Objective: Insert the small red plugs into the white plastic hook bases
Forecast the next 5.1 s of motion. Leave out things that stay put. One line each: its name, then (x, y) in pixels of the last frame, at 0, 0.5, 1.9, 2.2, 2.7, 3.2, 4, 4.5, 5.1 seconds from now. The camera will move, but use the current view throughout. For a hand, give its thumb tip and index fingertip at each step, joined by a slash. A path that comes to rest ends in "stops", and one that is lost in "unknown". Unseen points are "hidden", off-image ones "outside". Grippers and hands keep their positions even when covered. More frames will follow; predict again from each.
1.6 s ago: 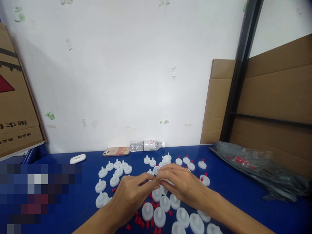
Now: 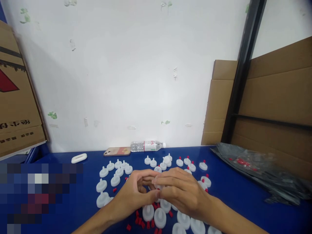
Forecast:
white plastic hook base: (158, 182) (159, 185) (176, 165) (176, 164) hidden hidden hidden hidden hidden
left hand: (163, 195)/(165, 177) (165, 204)/(168, 182) (150, 185)/(151, 189) (153, 196)/(154, 199) (153, 196)/(151, 202) (150, 191)/(150, 196) (150, 182)/(150, 187) (150, 183)/(151, 188) (151, 181)/(153, 184)
right hand: (162, 195)/(157, 194) (163, 189)/(155, 191) (177, 162)/(177, 165) (178, 160)/(177, 163) (171, 164)/(164, 160) (167, 169)/(161, 160) (169, 166)/(164, 160) (169, 164)/(167, 167) (170, 161)/(165, 159)

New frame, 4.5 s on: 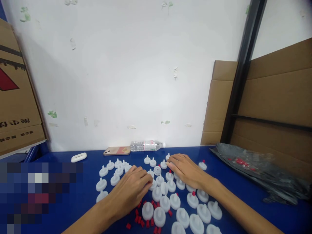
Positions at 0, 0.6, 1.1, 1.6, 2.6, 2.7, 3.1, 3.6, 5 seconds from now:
white plastic hook base: (169, 161) (170, 156) (163, 166) (161, 173) (160, 179) (161, 179) (161, 183) (155, 186) (156, 183)
small red plug: hidden hidden hidden hidden hidden hidden (159, 188) (157, 200) (156, 194)
left hand: (150, 182)/(151, 187) (151, 180)/(153, 184) (149, 176)/(155, 175) (149, 178)/(157, 180) (154, 184)/(157, 183) (155, 185)/(158, 185) (157, 189)/(161, 178) (153, 203)/(162, 186) (153, 193)/(161, 179)
right hand: (169, 163)/(167, 166) (170, 161)/(165, 158) (164, 175)/(161, 175) (164, 177)/(160, 179) (163, 182)/(161, 186) (163, 182)/(162, 188) (163, 185)/(164, 191) (163, 203)/(168, 211) (162, 192)/(163, 199)

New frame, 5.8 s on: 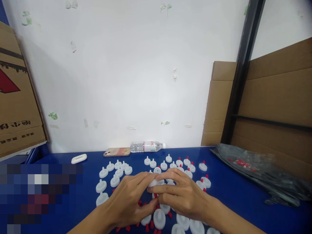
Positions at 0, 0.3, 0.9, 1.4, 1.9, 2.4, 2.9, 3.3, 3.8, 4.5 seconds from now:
white plastic hook base: (156, 185) (156, 185) (156, 184) (162, 173) (165, 165) (169, 168) hidden hidden hidden hidden
small red plug: (156, 196) (156, 196) (159, 188) (161, 182) hidden hidden hidden hidden hidden hidden
white plastic hook base: hidden hidden hidden (152, 186) (152, 186) (152, 186) (150, 187) (151, 178) (161, 177) (165, 176)
left hand: (151, 195)/(160, 177) (152, 196)/(161, 180) (155, 193)/(160, 177) (146, 179)/(153, 173) (149, 180)/(157, 174) (147, 183)/(155, 181) (148, 181)/(152, 185) (148, 177)/(153, 179) (152, 180)/(158, 176) (155, 210)/(155, 209)
right hand: (162, 193)/(161, 201) (161, 195)/(164, 202) (159, 195)/(161, 200) (167, 182)/(165, 188) (175, 165)/(163, 167) (180, 168)/(166, 170) (180, 169)/(165, 168) (170, 165)/(163, 163) (162, 186)/(158, 172) (164, 183)/(159, 171)

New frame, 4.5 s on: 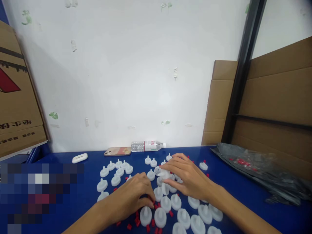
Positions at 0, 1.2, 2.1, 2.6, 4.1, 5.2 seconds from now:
white plastic hook base: (166, 175) (163, 175) (161, 181) (160, 181) (195, 156) (195, 163)
small red plug: hidden (155, 175) (155, 180) (153, 182) (192, 153) (196, 158)
white plastic hook base: (158, 194) (158, 194) (158, 194) (158, 194) (158, 193) (161, 177)
left hand: (156, 209)/(156, 208) (151, 176)/(160, 174) (154, 177)/(159, 181) (152, 178)/(155, 183) (156, 187)/(163, 190) (152, 174)/(155, 177)
right hand: (165, 182)/(160, 170) (164, 182)/(159, 169) (163, 186)/(157, 171) (164, 182)/(155, 173) (194, 153)/(195, 155) (163, 185)/(159, 170)

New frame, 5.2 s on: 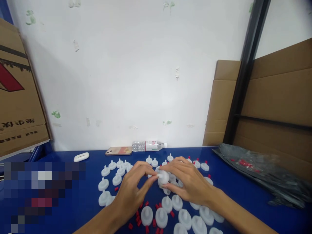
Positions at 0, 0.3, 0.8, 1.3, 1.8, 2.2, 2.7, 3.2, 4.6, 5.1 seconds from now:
white plastic hook base: (163, 177) (165, 176) (168, 167) (167, 169) (165, 175) (164, 176) (163, 183) (176, 170) (210, 178) (212, 179)
small red plug: hidden hidden hidden hidden (153, 172) (155, 176) (156, 180) (169, 172) (212, 172) hidden
left hand: (154, 174)/(157, 177) (156, 176)/(157, 179) (161, 199)/(162, 204) (158, 207)/(161, 210) (154, 173)/(159, 172) (155, 177)/(163, 174) (157, 178)/(161, 188) (160, 183)/(167, 185) (159, 193)/(162, 192) (160, 191)/(162, 194)
right hand: (164, 185)/(160, 170) (166, 183)/(159, 170) (170, 171)/(163, 160) (168, 174)/(160, 161) (166, 181)/(160, 169) (166, 185)/(159, 170) (165, 189)/(157, 177) (174, 169)/(170, 168) (202, 170)/(201, 164) (206, 178)/(202, 168)

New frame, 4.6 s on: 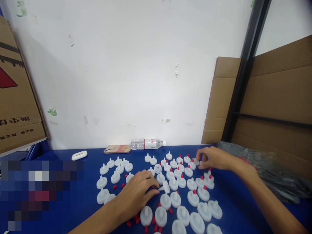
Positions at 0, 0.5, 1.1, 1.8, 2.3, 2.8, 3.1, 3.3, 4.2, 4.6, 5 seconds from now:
white plastic hook base: (166, 187) (165, 188) (161, 176) (172, 162) (171, 166) (170, 168) (169, 169) (170, 168) (168, 170) (167, 175) (163, 177)
small red plug: hidden hidden hidden hidden hidden hidden (168, 213) (166, 212) (157, 176) stops
left hand: (158, 191)/(160, 190) (158, 189)/(161, 191) (153, 180)/(157, 181) (162, 195)/(170, 197) (169, 212)/(175, 219) (170, 215)/(174, 218) (171, 222)/(173, 218) (166, 214)/(170, 220) (154, 176)/(159, 176) (157, 177)/(161, 175) (155, 175)/(156, 181)
right hand: (201, 168)/(199, 162) (204, 175)/(201, 166) (175, 165)/(171, 158) (172, 166)/(167, 158) (170, 172)/(166, 162) (169, 172)/(165, 164) (169, 174)/(165, 165) (169, 174)/(165, 166) (167, 177)/(167, 166) (165, 186)/(166, 172) (163, 188)/(166, 178)

